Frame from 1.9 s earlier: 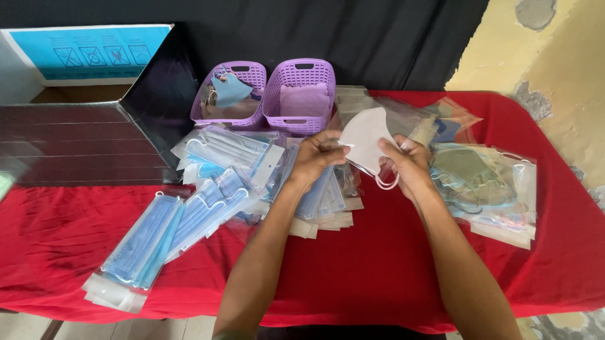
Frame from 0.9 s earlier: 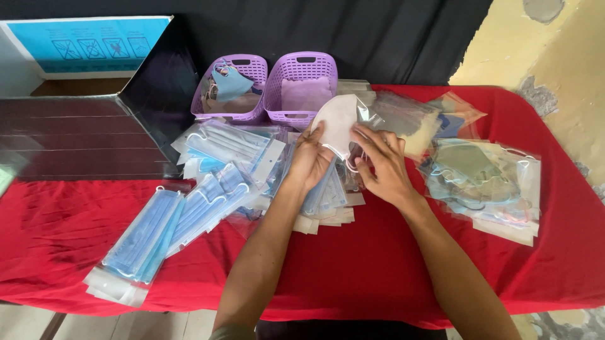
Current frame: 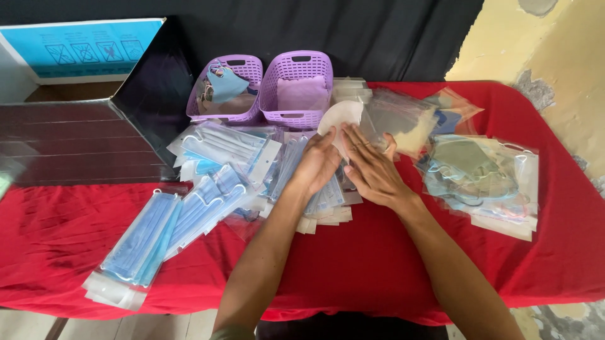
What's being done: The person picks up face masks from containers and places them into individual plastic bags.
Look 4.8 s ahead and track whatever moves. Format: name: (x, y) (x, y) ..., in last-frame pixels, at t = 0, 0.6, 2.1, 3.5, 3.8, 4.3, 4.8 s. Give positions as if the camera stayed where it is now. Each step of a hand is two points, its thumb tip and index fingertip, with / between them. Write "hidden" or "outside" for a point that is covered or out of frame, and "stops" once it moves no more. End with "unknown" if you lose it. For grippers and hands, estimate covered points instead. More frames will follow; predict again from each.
white folded face mask: (339, 121) (336, 120) (344, 109) (359, 128) (348, 127) (352, 121) (351, 127)
clear plastic bag: (350, 123) (344, 115) (352, 101) (368, 121) (359, 122) (367, 121) (365, 125)
left hand: (335, 127)/(346, 122) (318, 118)/(336, 112) (334, 123)/(347, 118) (347, 135)/(343, 130) (359, 136)/(347, 127) (348, 132)/(347, 122) (337, 126)/(347, 129)
right hand: (345, 167)/(339, 133) (344, 170)/(330, 143) (364, 147)/(361, 117) (374, 135)/(375, 127) (366, 141)/(368, 126) (370, 141)/(373, 123) (374, 135)/(374, 125)

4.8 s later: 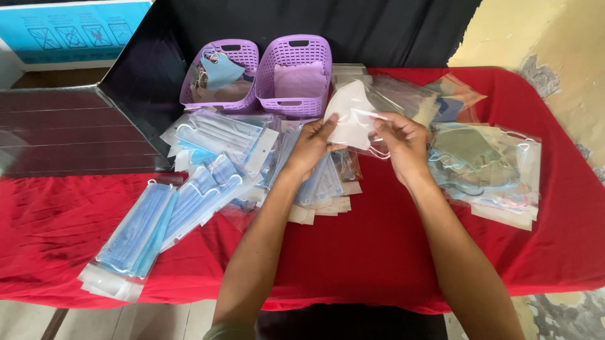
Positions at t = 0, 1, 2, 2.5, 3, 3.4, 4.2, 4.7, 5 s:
white folded face mask: (351, 115) (352, 120) (470, 153) (467, 152) stops
clear plastic bag: (365, 113) (364, 121) (472, 153) stops
clear plastic bag: hidden hidden (388, 112) (388, 112) (388, 112) (385, 114) (372, 125) (373, 126) (382, 125)
left hand: (336, 114)/(347, 118) (344, 132)/(344, 119) (339, 137)/(345, 135) (339, 148)/(344, 147) (342, 150)/(343, 151) (351, 141)/(342, 104) (360, 134)/(357, 132) (364, 142)/(354, 139) (330, 104)/(334, 106)
right hand: (375, 124)/(374, 114) (386, 120)/(384, 117) (446, 128)/(460, 102) (443, 131)/(453, 115) (388, 142)/(396, 126) (391, 127)/(394, 111) (367, 139)/(369, 138) (363, 140)/(364, 139) (379, 128)/(375, 134)

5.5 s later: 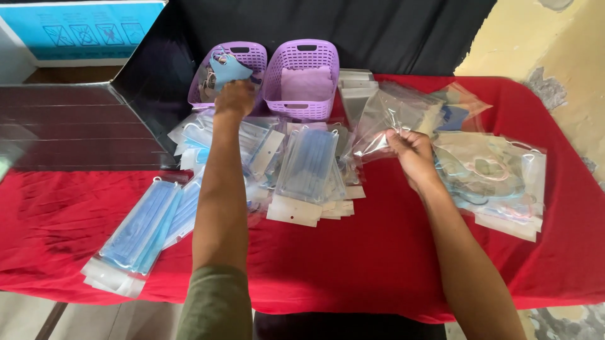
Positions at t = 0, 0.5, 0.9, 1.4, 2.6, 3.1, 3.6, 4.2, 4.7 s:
clear plastic bag: (389, 125) (381, 124) (385, 119) (386, 122) (349, 121) (320, 116) (345, 110) (355, 104) (358, 110)
pale pink folded face mask: hidden hidden hidden (243, 61) (393, 123) (353, 157) (364, 139) (362, 145) (365, 147)
left hand: (251, 95)/(252, 92) (253, 94)/(242, 91) (235, 81)/(233, 80) (238, 63)/(231, 60) (339, 122)/(339, 117) (317, 113)/(317, 113) (324, 116)/(330, 108) (345, 127)/(353, 117) (358, 143)/(362, 120)
right hand: (385, 126)/(382, 135) (385, 125)/(380, 134) (392, 123)/(384, 127) (387, 127)/(379, 129) (396, 121)/(392, 113) (368, 162)/(369, 132) (377, 141)/(398, 113) (374, 138)/(376, 129) (371, 138)/(376, 130)

